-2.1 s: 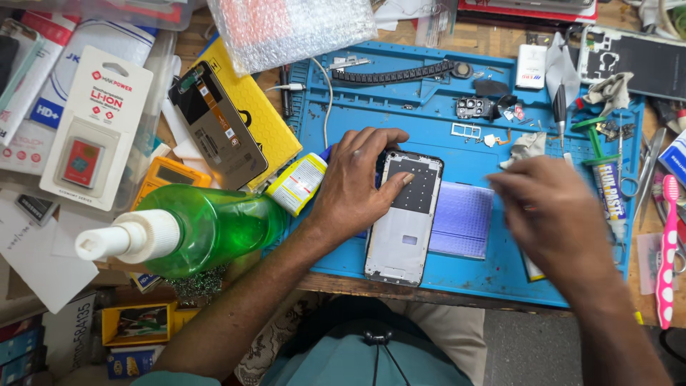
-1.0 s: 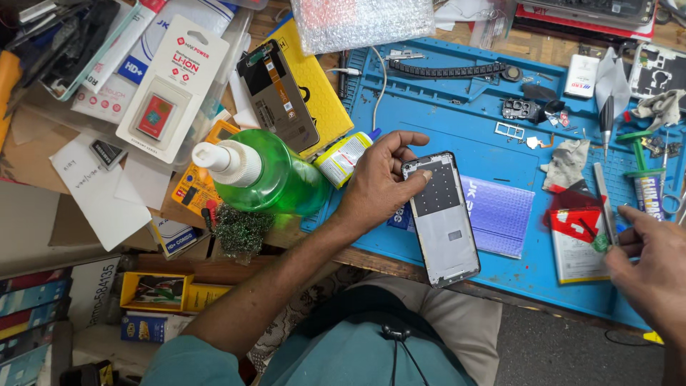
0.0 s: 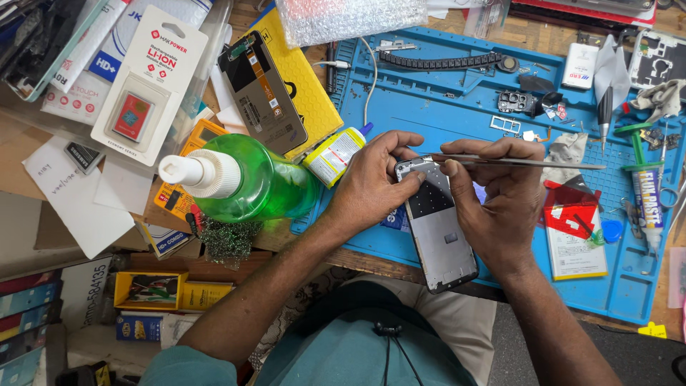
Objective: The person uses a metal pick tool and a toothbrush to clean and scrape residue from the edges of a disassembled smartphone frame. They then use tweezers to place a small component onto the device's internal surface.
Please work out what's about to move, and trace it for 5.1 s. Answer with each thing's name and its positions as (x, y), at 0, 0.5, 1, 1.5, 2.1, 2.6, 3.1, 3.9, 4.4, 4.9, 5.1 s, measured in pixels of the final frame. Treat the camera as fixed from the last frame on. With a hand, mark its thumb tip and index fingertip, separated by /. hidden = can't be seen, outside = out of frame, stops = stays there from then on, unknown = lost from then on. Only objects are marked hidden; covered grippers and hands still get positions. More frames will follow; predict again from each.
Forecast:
disassembled smartphone frame: (436, 223) (436, 224) (437, 223) (437, 223) (435, 223) (435, 224) (434, 223) (441, 202) stops
long metal tweezers: (517, 162) (507, 157) (523, 158) (514, 159) (505, 170) (500, 166) (498, 162) (502, 205) (487, 205) (484, 205) (481, 208)
right hand: (452, 166)/(488, 150) (444, 163)/(478, 145) (456, 159)/(492, 149) (453, 160)/(484, 149) (443, 165)/(472, 153) (442, 166)/(473, 151) (443, 164)/(474, 149) (448, 180)/(453, 165) (440, 178)/(440, 162) stops

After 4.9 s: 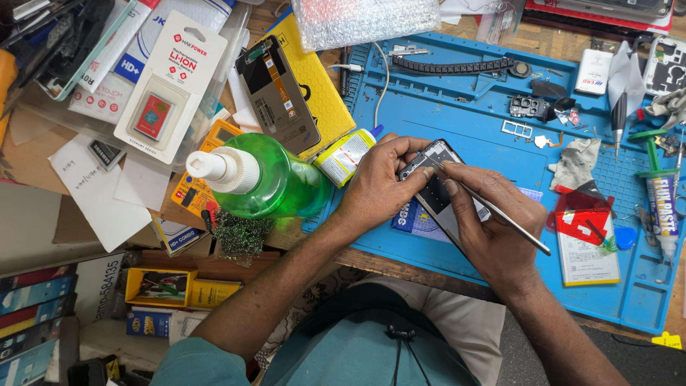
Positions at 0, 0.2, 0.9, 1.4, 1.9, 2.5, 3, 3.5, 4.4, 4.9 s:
disassembled smartphone frame: (452, 205) (452, 206) (450, 204) (451, 204) (451, 204) (451, 203) (459, 200) (460, 209) (460, 225) (462, 223)
long metal tweezers: (494, 209) (490, 212) (494, 206) (488, 211) (489, 208) (492, 201) (596, 197) (607, 204) (621, 214) (621, 214)
small thin strip component: hidden hidden hidden hidden hidden hidden hidden (663, 276) (503, 183) (507, 181)
left hand: (429, 173)/(432, 148) (429, 173)/(432, 148) (427, 173)/(432, 148) (425, 173)/(432, 146) (425, 173)/(433, 147) (426, 172)/(432, 146) (430, 169)/(433, 142) (506, 301)/(519, 260) (443, 184)/(444, 153) (444, 184)/(450, 144)
right hand: (449, 184)/(448, 166) (448, 185)/(447, 167) (444, 187)/(443, 169) (443, 189)/(442, 171) (444, 190)/(443, 171) (448, 186)/(445, 167) (531, 164)/(528, 151) outside (514, 188)/(519, 181) (518, 187)/(525, 179)

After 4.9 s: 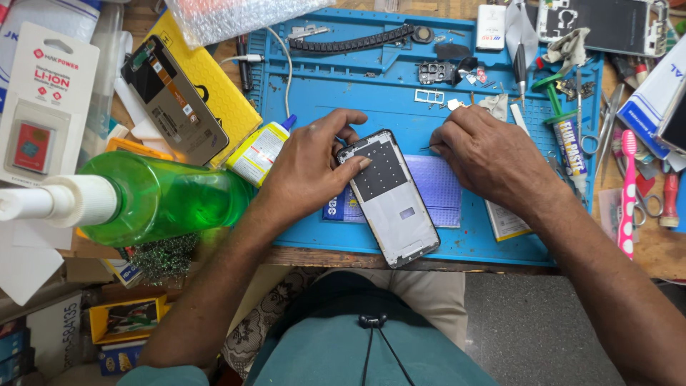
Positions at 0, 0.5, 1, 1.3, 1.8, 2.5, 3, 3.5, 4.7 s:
disassembled smartphone frame: (388, 198) (395, 211) (398, 206) (397, 205) (392, 202) (389, 199) (392, 203) stops
small thin strip component: (426, 147) (418, 166) (414, 161) (413, 161) (400, 160) (403, 143) hidden hidden (381, 144)
left hand: (363, 164)/(360, 122) (409, 169)/(400, 161) (402, 162)/(397, 166) (399, 162)/(397, 167) (386, 168)/(382, 156) (372, 174)/(365, 125) (373, 168)/(373, 141) (375, 168)/(374, 143) (369, 149)/(369, 156)
right hand: (437, 151)/(441, 142) (428, 175)/(438, 167) (436, 166)/(428, 162) (429, 172)/(425, 165) (413, 164)/(416, 162) (411, 144)/(416, 136) (390, 147)/(393, 139) (385, 149)/(388, 141) (394, 149)/(395, 137)

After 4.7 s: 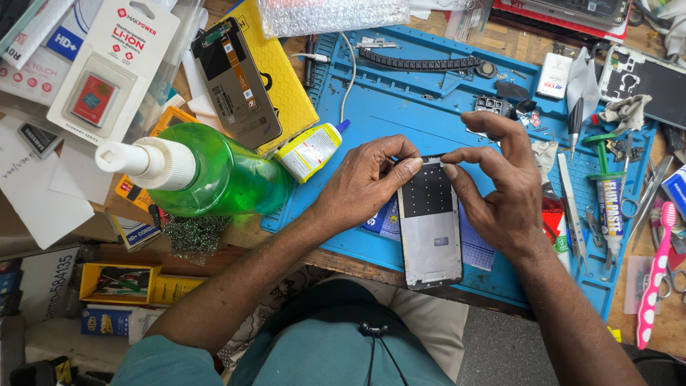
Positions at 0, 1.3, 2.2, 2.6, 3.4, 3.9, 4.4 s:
left hand: (420, 164)/(414, 171) (421, 166)/(415, 170) (419, 169)/(414, 169) (414, 175)/(410, 147) stops
right hand: (442, 170)/(447, 159) (440, 174)/(447, 166) (441, 170)/(448, 164) (441, 162)/(447, 159) (437, 165)/(441, 158) (432, 164)/(439, 161) (455, 153)/(454, 142)

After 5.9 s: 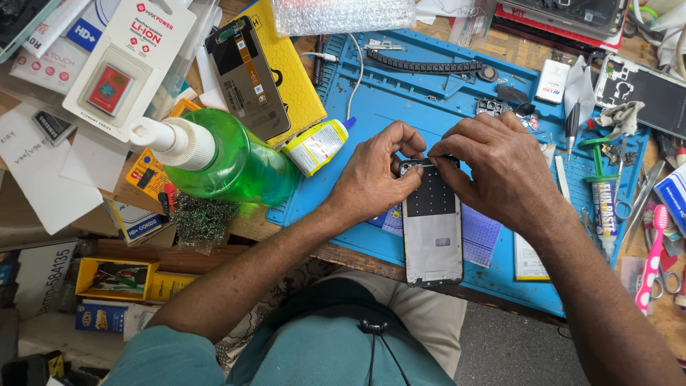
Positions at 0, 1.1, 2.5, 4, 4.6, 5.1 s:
disassembled smartphone frame: (432, 222) (431, 223) (427, 221) (474, 227) (475, 249) (464, 276)
left hand: (419, 171)/(418, 150) (418, 173)/(418, 148) (418, 173)/(414, 148) (423, 207)/(432, 165) (423, 230)/(436, 200) (390, 247)/(415, 257)
right hand: (441, 164)/(440, 158) (435, 197)/(430, 171) (437, 162)/(442, 163) (563, 286)/(597, 253) (576, 306)/(605, 272) (523, 301)/(517, 282)

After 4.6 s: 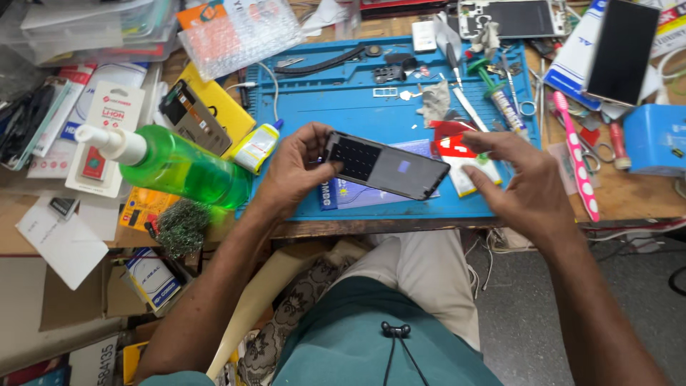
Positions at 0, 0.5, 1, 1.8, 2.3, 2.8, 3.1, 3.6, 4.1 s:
disassembled smartphone frame: (386, 166) (378, 185) (369, 186) (382, 168) (389, 172) (411, 91) (406, 131) (383, 122) (375, 125)
left hand: (339, 166)/(339, 139) (317, 187)/(330, 181) (328, 186)/(334, 185) unknown
right hand: (467, 171)/(470, 134) (433, 188)/(419, 174) (403, 213)/(404, 201) (417, 161)/(418, 153) (376, 154)/(379, 147) (454, 129)/(461, 44) (416, 143)/(424, 63) (392, 128)/(401, 72) (379, 129)/(386, 72)

